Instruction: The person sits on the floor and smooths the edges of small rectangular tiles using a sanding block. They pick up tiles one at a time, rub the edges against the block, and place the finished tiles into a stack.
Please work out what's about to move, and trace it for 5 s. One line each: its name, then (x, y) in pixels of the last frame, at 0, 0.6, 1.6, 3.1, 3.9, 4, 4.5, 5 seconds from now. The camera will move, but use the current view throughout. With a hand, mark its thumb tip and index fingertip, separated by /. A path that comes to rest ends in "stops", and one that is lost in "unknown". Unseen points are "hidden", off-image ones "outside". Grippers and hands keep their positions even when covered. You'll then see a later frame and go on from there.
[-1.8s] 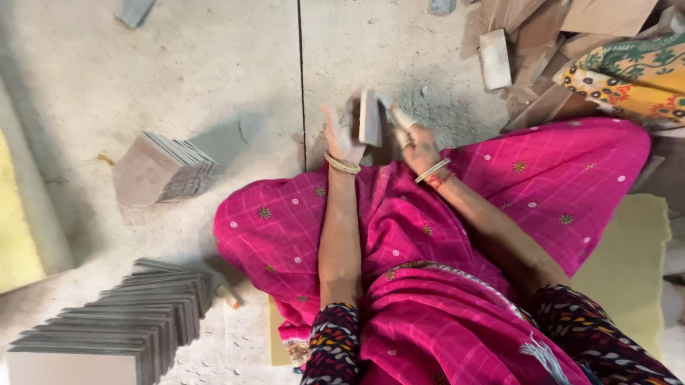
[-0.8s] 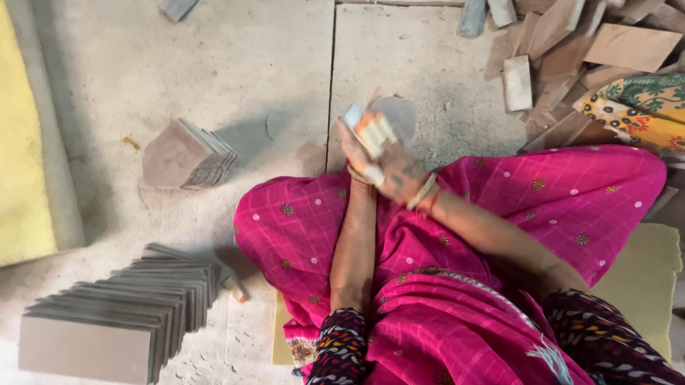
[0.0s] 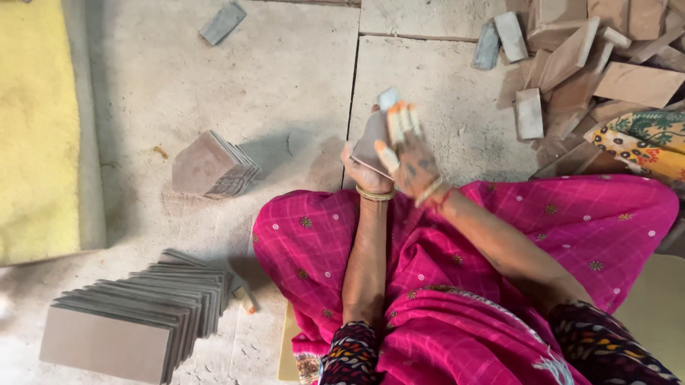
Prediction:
grey-brown arch-shaped tile: (374, 144) (376, 141) (384, 124) (358, 124) (356, 121) (324, 118) (194, 161) (206, 161)
blue-grey sanding block: (392, 107) (386, 100) (373, 130) (393, 107) (396, 89) stops
left hand: (345, 140)/(375, 107) (353, 143)/(377, 123) (354, 130)/(369, 103) (329, 139)/(343, 105) (343, 117)/(343, 112) (319, 118)/(303, 110) (205, 172)/(173, 177) (239, 184)/(198, 130)
right hand: (379, 160)/(371, 142) (380, 166)/(370, 138) (372, 177)/(384, 162) (384, 157)/(396, 130) (415, 158)/(412, 158) (422, 152)/(414, 152) stops

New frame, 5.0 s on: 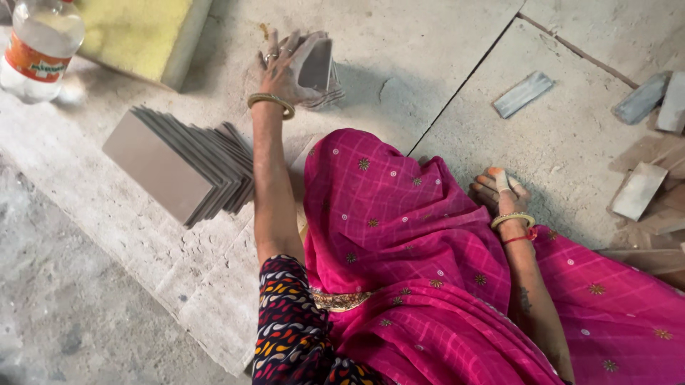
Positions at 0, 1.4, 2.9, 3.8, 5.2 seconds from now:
blue-grey sanding block: (522, 94) (522, 94) (522, 94) (514, 119) (517, 138)
bunch of brown arch-shaped tiles: hidden hidden hidden outside (552, 40)
left hand: (318, 104)/(312, 32) (305, 102)/(292, 23) (449, 192)/(475, 164) (475, 155)/(487, 131) (481, 158)/(497, 138)
right hand: (500, 171)/(490, 170) (484, 173)/(475, 170) (493, 169)/(479, 171) (547, 101)/(559, 85) (540, 96)/(547, 66)

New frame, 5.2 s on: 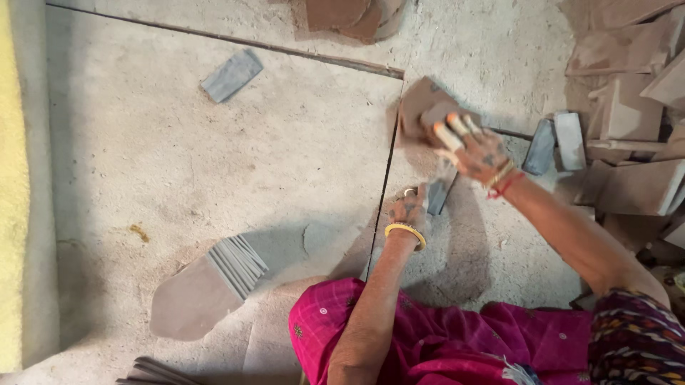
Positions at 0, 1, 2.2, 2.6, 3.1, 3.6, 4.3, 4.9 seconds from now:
blue-grey sanding block: (440, 189) (435, 208) (440, 174) (444, 172) (479, 203) (469, 203) (474, 204) (476, 224)
bunch of brown arch-shaped tiles: (430, 111) (430, 125) stops
small bunch of reddish-brown tiles: (340, 15) hidden (396, 117) stops
brown arch-shaped tile: hidden hidden (455, 131) (455, 131) (455, 131) (455, 131) (427, 200) (432, 211)
left hand: (416, 209)/(421, 184) (428, 224)/(425, 197) (409, 195)/(405, 185) (401, 194)/(393, 182) (398, 176)/(392, 162) (408, 114)/(400, 114) (397, 171)/(388, 164) (396, 226)/(394, 203)

